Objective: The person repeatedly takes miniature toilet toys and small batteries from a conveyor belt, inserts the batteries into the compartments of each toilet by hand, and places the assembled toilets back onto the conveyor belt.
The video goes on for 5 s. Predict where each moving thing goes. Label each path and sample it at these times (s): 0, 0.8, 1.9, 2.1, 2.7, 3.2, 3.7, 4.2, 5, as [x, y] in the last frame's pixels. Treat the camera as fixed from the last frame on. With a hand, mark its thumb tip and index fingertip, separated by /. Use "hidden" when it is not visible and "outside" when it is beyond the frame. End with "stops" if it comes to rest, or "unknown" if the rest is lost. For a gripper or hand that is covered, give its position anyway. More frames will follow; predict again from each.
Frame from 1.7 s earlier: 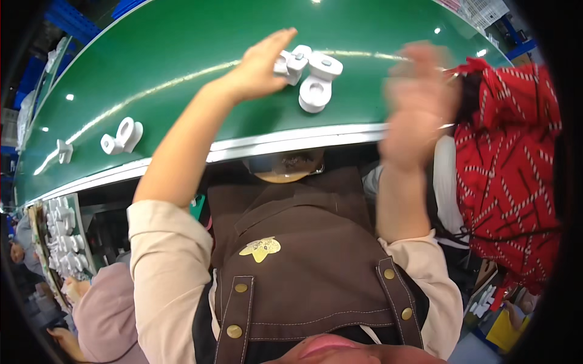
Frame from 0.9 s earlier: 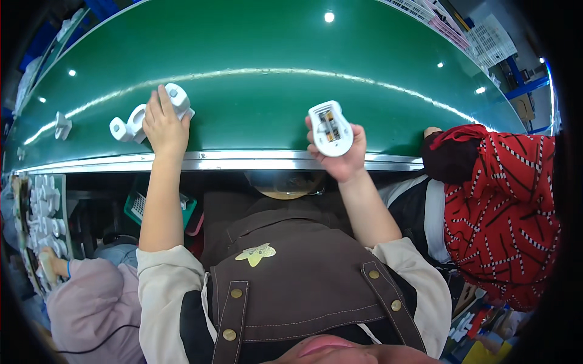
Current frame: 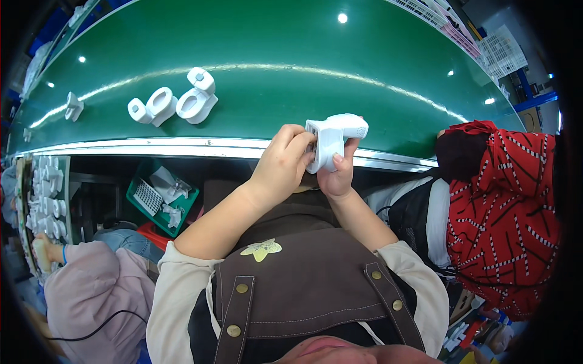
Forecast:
white miniature toilet: [332, 140] [323, 134] [344, 109] stops
white miniature toilet: [197, 96] [197, 96] [197, 96] [197, 96] [226, 116] [238, 122] [242, 158] [255, 170] [258, 179]
pair of small black and gold batteries: [311, 144] [307, 134] hidden hidden hidden [207, 122] [255, 143] [269, 172] [269, 168]
left hand: [309, 154]/[310, 141] [301, 139]/[301, 133] [229, 148]/[235, 134] [208, 143]/[211, 134] [202, 128]/[203, 120] [203, 126]/[203, 124] [254, 152]/[250, 147] [255, 177]/[261, 171] [271, 185]/[264, 156]
right hand: [337, 159]/[355, 118] [336, 140]/[339, 117] [313, 107]/[333, 68] [236, 95]/[257, 61] [251, 107]/[263, 74] [265, 111]/[281, 76] [302, 124]/[285, 112] [306, 135]/[277, 129] [304, 141]/[279, 138]

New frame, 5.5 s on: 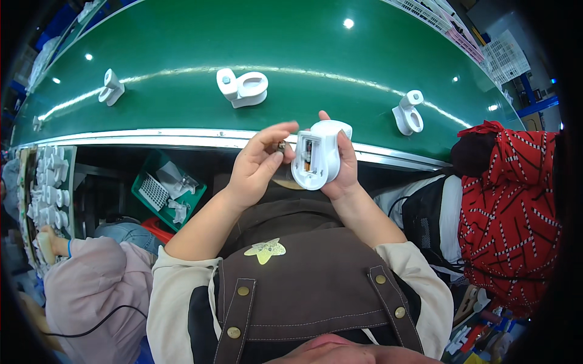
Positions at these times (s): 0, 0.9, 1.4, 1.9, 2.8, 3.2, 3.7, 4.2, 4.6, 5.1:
white miniature toilet: [318, 155] [310, 164] [301, 171] [274, 201] [428, 235] [457, 342] [343, 118] [316, 103] [355, 104] [373, 125]
white miniature toilet: [242, 87] [242, 87] [242, 87] [242, 87] [193, 76] [142, 82] [147, 86] stops
pair of small black and gold batteries: [296, 151] [298, 161] [295, 169] hidden hidden hidden hidden [308, 127] [308, 127] [271, 114]
left hand: [281, 156]/[288, 136] [295, 170]/[307, 166] [288, 166]/[296, 160] [264, 215]/[268, 201] [177, 85]/[178, 59] [134, 92]/[126, 70] [165, 104]/[160, 82] [206, 129]/[213, 114] [284, 126]/[298, 117] [271, 107]/[277, 105]
right hand: [344, 131]/[320, 116] [324, 136]/[304, 131] [316, 141]/[292, 142] [281, 168]/[261, 174] [450, 245]/[436, 177] [482, 338]/[521, 310] [334, 115]/[371, 89] [305, 107]/[327, 80] [346, 96]/[375, 85] [319, 104]/[337, 73]

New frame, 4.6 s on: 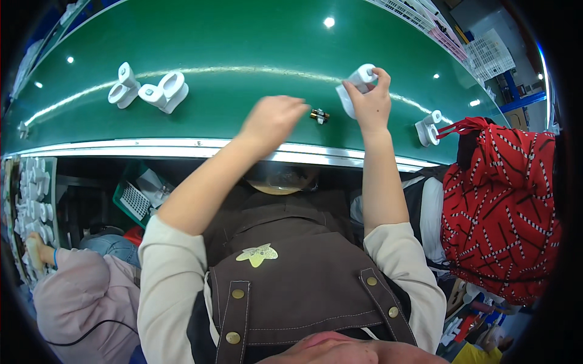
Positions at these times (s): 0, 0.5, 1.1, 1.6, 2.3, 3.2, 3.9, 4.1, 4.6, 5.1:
white miniature toilet: [356, 90] [374, 107] [374, 107] [374, 107] [374, 107] [374, 107] [374, 107] [374, 107] hidden hidden
white miniature toilet: [164, 92] [164, 92] [179, 98] [256, 148] [282, 164] [286, 174] [283, 174] [288, 159] [284, 157] [373, 180]
pair of small black and gold batteries: [319, 116] [280, 108] [160, 133] [228, 148] [271, 169] [275, 177] [276, 164] [281, 155] [284, 155] hidden
left hand: [293, 118]/[305, 108] [279, 102]/[284, 100] [154, 124]/[162, 120] [245, 160]/[236, 135] [270, 184]/[274, 179] [259, 180]/[264, 166] [271, 188]/[276, 177] [278, 182]/[281, 166] [282, 187]/[288, 163] [246, 178]/[244, 160]
right hand: [347, 85]/[374, 71] [323, 94]/[336, 64] [199, 106]/[183, 76] [296, 109]/[265, 118] [316, 126]/[278, 131] [320, 140]/[288, 140] [308, 145]/[281, 147] [306, 135]/[283, 136] [303, 132]/[277, 135] [416, 171]/[356, 135]

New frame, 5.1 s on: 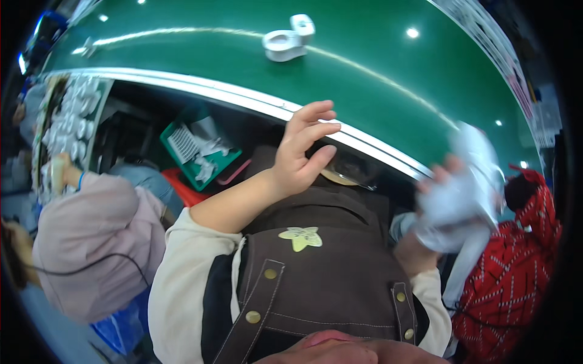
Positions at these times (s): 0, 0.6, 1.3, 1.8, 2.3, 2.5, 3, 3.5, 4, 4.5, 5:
white miniature toilet: [460, 189] [410, 89] [417, 77] [427, 116] [482, 122] stops
white miniature toilet: [288, 40] [288, 40] [288, 40] [288, 40] [288, 40] [325, 42] [338, 65] [376, 140] [380, 148] [408, 140] [436, 132]
pair of small black and gold batteries: hidden hidden [376, 100] [333, 84] [291, 71] [269, 53] [322, 90] [353, 143] [356, 139] [363, 136] [404, 128]
left hand: [331, 149]/[339, 129] [301, 122]/[310, 113] [325, 122]/[336, 115] [376, 111]/[377, 107] [286, 65]/[284, 62] [275, 57]/[272, 56] [338, 104]/[333, 90] [355, 155]/[351, 139] [357, 147]/[349, 144] [367, 155]/[367, 128] [384, 137]/[396, 112]
right hand: [491, 194]/[456, 142] [412, 94]/[430, 69] [415, 66]/[433, 55] [442, 104]/[432, 98] [343, 74]/[372, 50] [327, 43]/[349, 40] [361, 80]/[349, 73] [381, 141]/[366, 112] [377, 158]/[382, 121] [398, 151]/[384, 118] [414, 145]/[404, 116]

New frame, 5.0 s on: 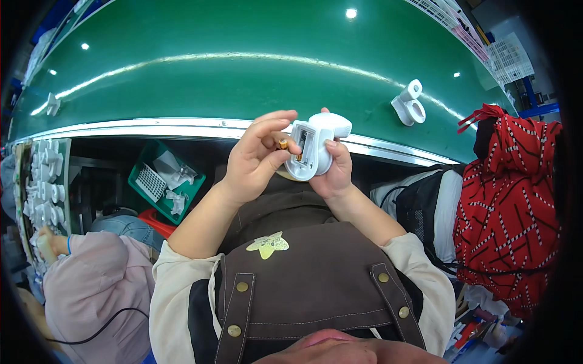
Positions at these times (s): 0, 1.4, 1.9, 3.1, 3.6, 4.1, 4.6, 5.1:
white miniature toilet: [315, 146] [479, 239] [274, 67] [346, 69] [318, 96] [286, 97] [279, 92] [323, 63]
pair of small black and gold batteries: [290, 146] hidden hidden hidden [282, 116] hidden hidden hidden
left hand: [287, 151]/[291, 124] [265, 158]/[268, 133] [239, 137]/[243, 126] [312, 95]/[312, 93] [303, 124]/[300, 100] [285, 139]/[276, 108] [267, 141]/[260, 125] [61, 157]/[61, 153]
right hand: [332, 142]/[322, 113] [487, 282]/[527, 178] [282, 68]/[303, 28] [340, 77]/[361, 44] [341, 85]/[319, 77] [310, 88]/[294, 81] [295, 81]/[283, 76] [325, 72]/[332, 41]

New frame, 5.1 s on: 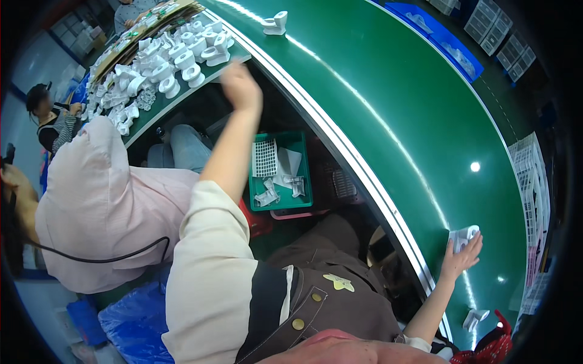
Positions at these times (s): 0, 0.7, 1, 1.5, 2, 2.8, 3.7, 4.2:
white miniature toilet: [463, 238] [472, 258] stops
white miniature toilet: hidden [290, 54] [333, 58] [333, 58] [341, 62] [352, 75] [414, 175] [426, 211]
white miniature toilet: [216, 51] [216, 51] [216, 51] [228, 50] [325, 62] stops
pair of small black and gold batteries: hidden hidden hidden hidden hidden [310, 65] [381, 156] [401, 194]
left hand: [241, 65]/[243, 61] [286, 72]/[292, 65] [310, 66]/[315, 54] [223, 59]/[220, 51] [304, 56]/[306, 44] [320, 65]/[317, 60] [387, 164]/[387, 154] [401, 200]/[404, 190]
right hand: [456, 242]/[478, 232] [382, 162]/[395, 136] [352, 96]/[371, 77] [330, 89]/[357, 69] [335, 91]/[364, 73] [348, 76]/[367, 69] [426, 173]/[400, 159] [426, 206]/[411, 194]

